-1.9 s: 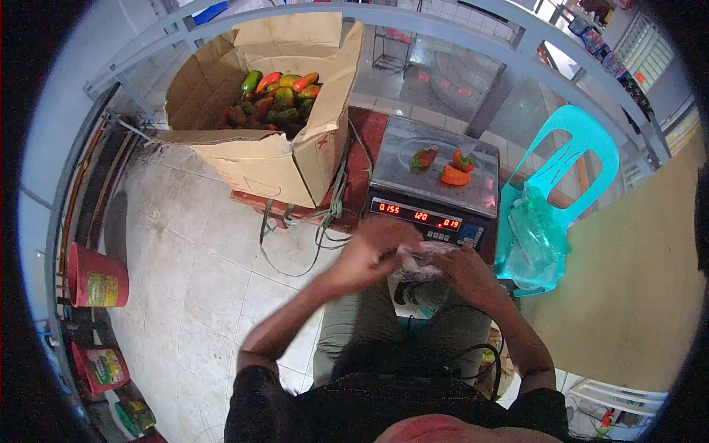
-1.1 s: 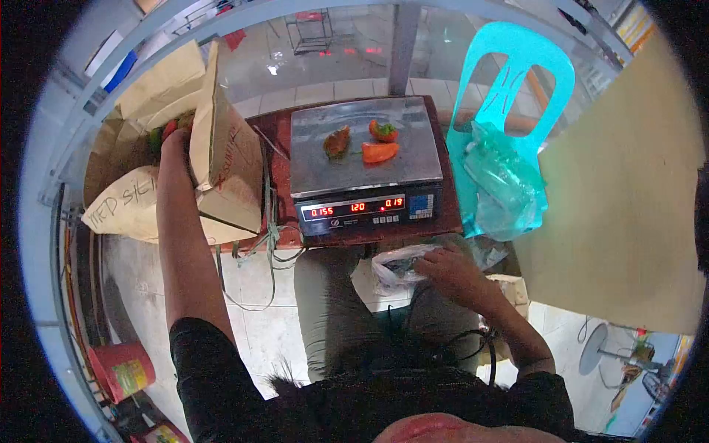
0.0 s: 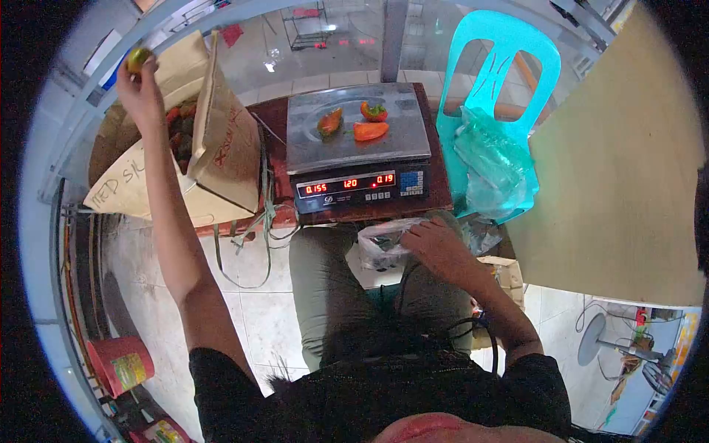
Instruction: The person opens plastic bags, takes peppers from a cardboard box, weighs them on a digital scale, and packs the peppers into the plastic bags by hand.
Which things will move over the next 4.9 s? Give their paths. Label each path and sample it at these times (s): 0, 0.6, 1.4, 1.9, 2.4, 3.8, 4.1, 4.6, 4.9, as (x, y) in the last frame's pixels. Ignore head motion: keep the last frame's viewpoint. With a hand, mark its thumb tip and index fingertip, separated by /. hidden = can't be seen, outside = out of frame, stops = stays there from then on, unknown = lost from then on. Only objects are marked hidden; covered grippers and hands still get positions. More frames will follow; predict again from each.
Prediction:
clear plastic bag: (384, 244) (380, 265) (382, 264) (382, 264) (378, 269) (383, 262) (386, 260) (381, 267) (379, 271)
long orange pepper: (371, 132) (371, 132) (371, 132) (381, 134) (352, 124) (379, 136) stops
red and green curved pepper: (373, 112) (373, 112) (373, 112) (373, 112) (373, 112) (380, 114) (376, 100) (359, 56) (333, 35)
small green-orange pepper: (138, 59) hidden hidden (333, 123) stops
left hand: (151, 57)/(140, 52) (358, 118)/(344, 108) (365, 126)/(364, 112) (376, 145)/(368, 124) (356, 138)/(346, 120) (373, 113)/(379, 102) (374, 107)/(370, 95) (359, 67)/(350, 55) (337, 50)/(324, 35)
right hand: (415, 250)/(409, 242) (413, 269)/(406, 261) (414, 269)/(406, 263) (414, 270)/(406, 263) (408, 273)/(401, 267) (416, 268)/(406, 260) (421, 268)/(413, 261) (414, 273)/(403, 266) (410, 277)/(399, 270)

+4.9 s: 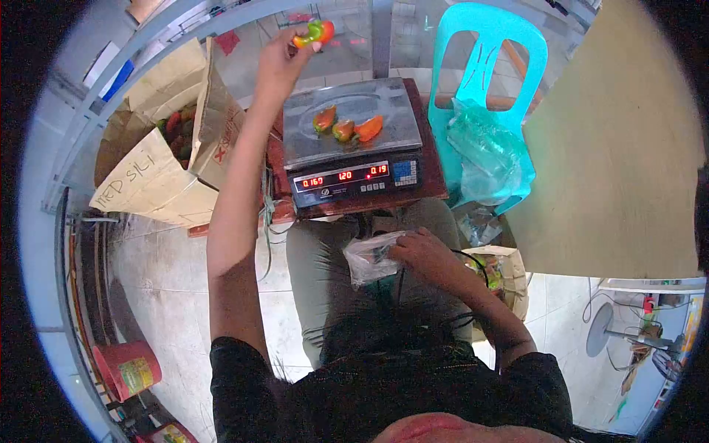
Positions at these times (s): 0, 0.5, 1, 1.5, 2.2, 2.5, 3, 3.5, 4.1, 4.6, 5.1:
clear plastic bag: (372, 257) (375, 254) (374, 254) (372, 262) (370, 265) (362, 267) (371, 264) (373, 261) (364, 263) (355, 270) (353, 264)
red and green curved pepper: (316, 33) (361, 106) (355, 109) stops
small green-orange pepper: (325, 120) (325, 120) (318, 102) (229, 20) (138, 87) (158, 89) (159, 93) (321, 100) (148, 66) hidden hidden
left hand: (321, 47)/(309, 35) (356, 113)/(352, 101) (323, 112)/(315, 99) (235, 36)/(220, 15) (140, 79)/(132, 77) (160, 80)/(152, 76) (164, 85)/(154, 84) (321, 108)/(317, 90) (157, 61)/(150, 61) (175, 175)/(172, 172) (187, 171)/(186, 166)
right hand: (403, 262)/(393, 255) (409, 259)/(399, 252) (406, 259)/(395, 251) (403, 264)/(394, 259) (402, 267)/(392, 261) (394, 268)/(384, 262) (402, 265)/(394, 261) (405, 263)/(394, 258) (394, 264)/(385, 259) (385, 267)/(374, 263) (381, 262)/(372, 257)

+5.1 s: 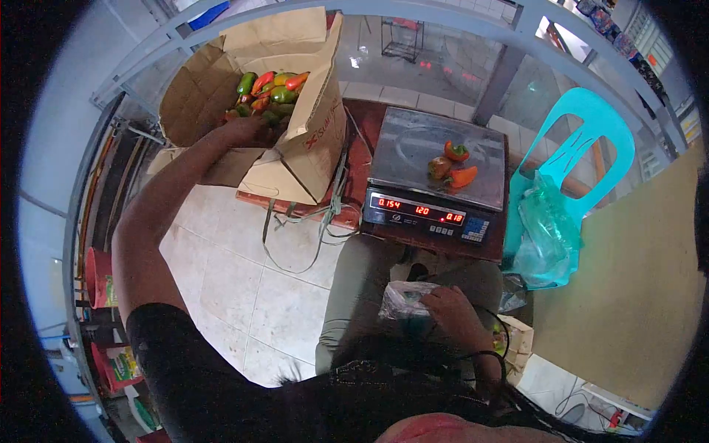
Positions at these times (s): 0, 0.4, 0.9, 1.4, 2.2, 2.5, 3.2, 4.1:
clear plastic bag: (405, 301) (388, 301) (396, 295) (399, 301) (394, 302) (381, 296) (384, 307) (396, 318)
left hand: (265, 138)/(265, 132) (263, 132)/(263, 133) (266, 127)/(265, 127) (253, 121)/(249, 118) (258, 110)/(259, 107) (282, 103)/(281, 103) (241, 76)/(248, 86) (380, 71)/(378, 56)
right hand: (432, 310)/(425, 302) (415, 308)/(408, 302) (423, 304)/(416, 299) (427, 310)/(420, 305) (419, 311)/(413, 306) (407, 301)/(402, 296) (411, 315)/(405, 311) (421, 325)/(417, 319)

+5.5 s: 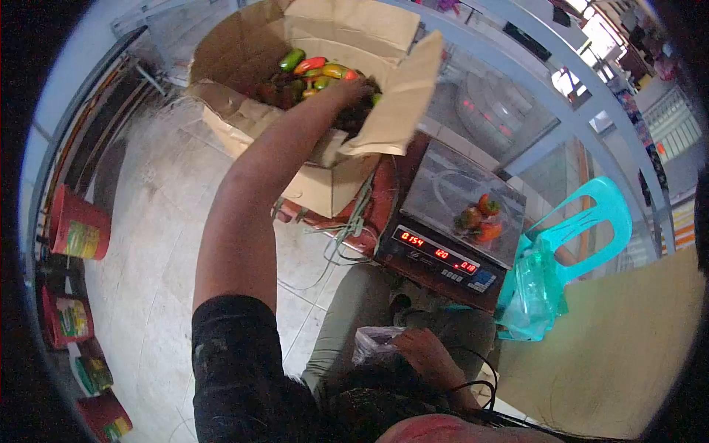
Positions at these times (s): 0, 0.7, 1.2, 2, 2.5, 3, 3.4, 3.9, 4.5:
clear plastic bag: (377, 344) (390, 361) (408, 368) (433, 349) (447, 320) (443, 310) (445, 308) (449, 304) (442, 313)
long orange pepper: (487, 233) (487, 233) (487, 233) (487, 233) (487, 233) (483, 231) (479, 230) (508, 263) (437, 315)
small red pepper with stem: hidden (548, 212) (475, 189) (472, 196) stops
left hand: (362, 93)/(366, 85) (541, 214)/(558, 189) (480, 195)/(471, 186) (474, 304)/(473, 281) (428, 305)/(424, 299) (423, 296)/(419, 292) (425, 295)/(422, 290) (432, 290)/(428, 286) (441, 300)/(442, 297)
right hand: (404, 350)/(396, 344) (417, 368)/(412, 362) (429, 376)/(425, 371) (451, 359)/(448, 352) (445, 341)/(443, 326) (488, 252)/(495, 235) (486, 240)/(494, 224) (517, 279)/(523, 263) (445, 330)/(455, 307)

